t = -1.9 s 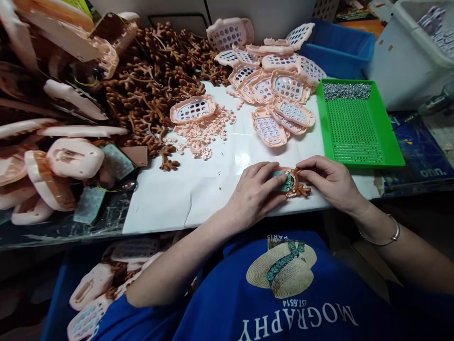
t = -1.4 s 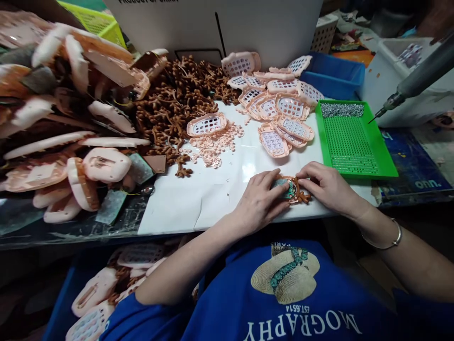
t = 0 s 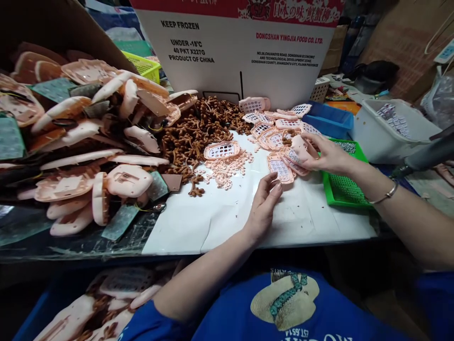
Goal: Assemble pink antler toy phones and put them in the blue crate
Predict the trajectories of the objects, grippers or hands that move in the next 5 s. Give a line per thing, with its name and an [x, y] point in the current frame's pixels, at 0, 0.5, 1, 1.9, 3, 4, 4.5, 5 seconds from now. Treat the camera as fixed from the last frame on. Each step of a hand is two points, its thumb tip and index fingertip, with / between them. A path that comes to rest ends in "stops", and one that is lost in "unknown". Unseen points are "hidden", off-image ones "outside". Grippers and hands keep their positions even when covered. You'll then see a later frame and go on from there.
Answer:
pink toy phone with brown antlers: [301, 151] [299, 156] [297, 162] [285, 205] [303, 235] [292, 247] [294, 235] [310, 256]
grey electric screwdriver: [428, 154] [428, 154] [428, 154] [428, 154] [428, 154] [425, 110] [424, 95] [433, 111]
left hand: [280, 185]/[278, 175] [286, 190]/[284, 181] [289, 187]/[281, 172] [297, 220]/[297, 197] [292, 225]/[295, 212] [286, 213]/[291, 217] [296, 222]/[285, 209] [313, 233]/[320, 237]
right hand: [302, 165]/[297, 139] [303, 168]/[291, 145] [302, 182]/[288, 154] [294, 221]/[284, 193] [298, 220]/[303, 217] unknown

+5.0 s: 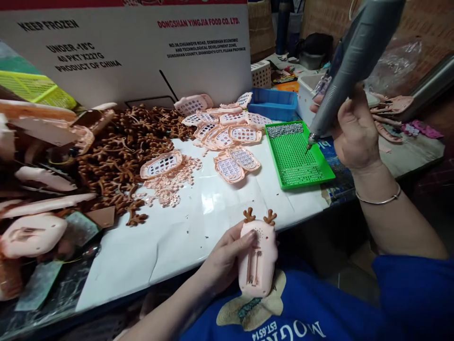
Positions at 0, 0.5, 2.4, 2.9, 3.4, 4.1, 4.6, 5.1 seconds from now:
pink toy phone with brown antlers: [257, 257] [269, 217] [269, 219] [271, 250] [267, 223] stops
grey electric screwdriver: [330, 82] [346, 91] hidden [367, 91] [360, 101] [299, 142] [294, 140] hidden
left hand: [257, 232]/[269, 232] [272, 201]/[272, 197] [274, 199]/[269, 193] [280, 228]/[277, 222] [273, 215]/[271, 202] [269, 211]/[271, 197] [269, 210]/[270, 199] [271, 211]/[270, 201]

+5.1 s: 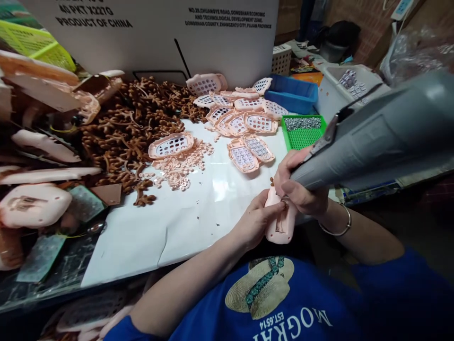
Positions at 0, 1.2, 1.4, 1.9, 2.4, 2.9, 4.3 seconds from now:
pink toy phone with brown antlers: [281, 216] [264, 187] stops
grey electric screwdriver: hidden [352, 93] [394, 83] [362, 128] [407, 87] [358, 89] [310, 177]
left hand: [289, 204]/[285, 194] [265, 184]/[270, 179] [264, 183]/[270, 178] [264, 184]/[267, 174] [269, 183]/[273, 180] [268, 184]/[273, 179] [271, 189]/[270, 181]

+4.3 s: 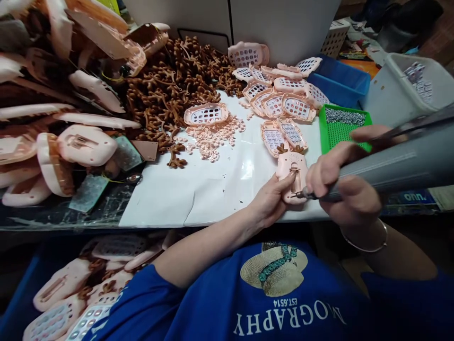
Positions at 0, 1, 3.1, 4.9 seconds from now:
pink toy phone with brown antlers: [293, 177] [292, 179] [284, 185] hidden
grey electric screwdriver: [401, 166] outside [362, 171] [399, 139]
left hand: [304, 177]/[302, 169] [299, 199]/[299, 174] [282, 205]/[274, 167] unknown
right hand: [330, 182]/[346, 142] [407, 137]/[412, 117] [341, 196]/[363, 158] [302, 179]/[307, 145]

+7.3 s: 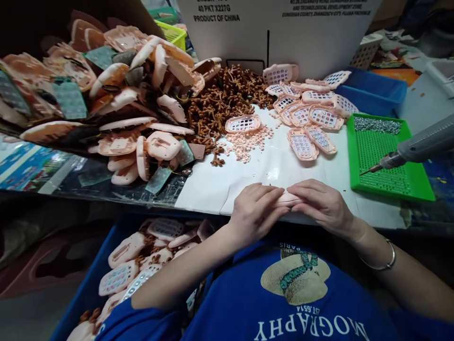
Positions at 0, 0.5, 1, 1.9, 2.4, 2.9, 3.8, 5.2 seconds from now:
pink toy phone with brown antlers: [287, 199] [293, 195] [293, 202] [283, 211] [268, 217] [125, 271] hidden hidden
pink phone back shell: [162, 145] [162, 145] [162, 145] [162, 145] [162, 145] [162, 145] [130, 126] [291, 177]
green and brown circuit board: [184, 153] [184, 153] [184, 153] [184, 153] hidden hidden hidden [305, 190]
left hand: [286, 209]/[287, 194] [291, 197]/[292, 189] [292, 215]/[295, 197] [272, 211]/[278, 199] [257, 212]/[266, 195] [148, 240]/[152, 234] [127, 126]/[129, 120] [291, 172]/[288, 165]
right hand: [295, 205]/[287, 193] [297, 197]/[289, 188] [304, 205]/[302, 199] [311, 209]/[294, 182] [291, 214]/[284, 202] [297, 209]/[292, 204] [291, 213]/[287, 211] [318, 198]/[315, 187]

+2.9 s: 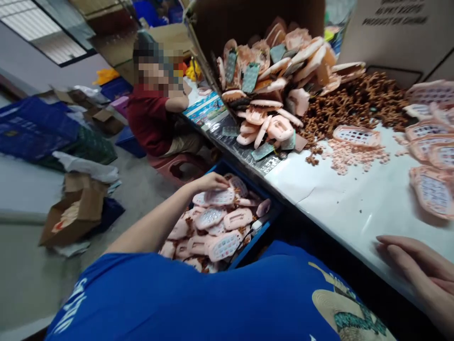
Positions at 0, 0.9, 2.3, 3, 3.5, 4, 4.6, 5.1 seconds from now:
pink phone back shell: [281, 128] [278, 103] [404, 214] [400, 207] [400, 207] [404, 221] [397, 224] [413, 227]
green and brown circuit board: hidden hidden [400, 238] [401, 231] [396, 208] [365, 185] [371, 191] [382, 194]
small round black speaker: hidden hidden [440, 258] [453, 252] outside [429, 241] [429, 237] [439, 239]
left hand: [237, 185]/[237, 183] [278, 102]/[277, 99] [409, 209]/[408, 199] [405, 244]/[423, 250] [426, 215]/[421, 213] [395, 190]/[380, 188] [405, 197]/[384, 195] [409, 201]/[398, 200]
right hand: [388, 251]/[381, 242] [379, 250]/[371, 244] [430, 262]/[433, 246] [451, 257]/[437, 240] outside [430, 249]/[415, 232] [429, 247]/[410, 235] [446, 246]/[431, 224]

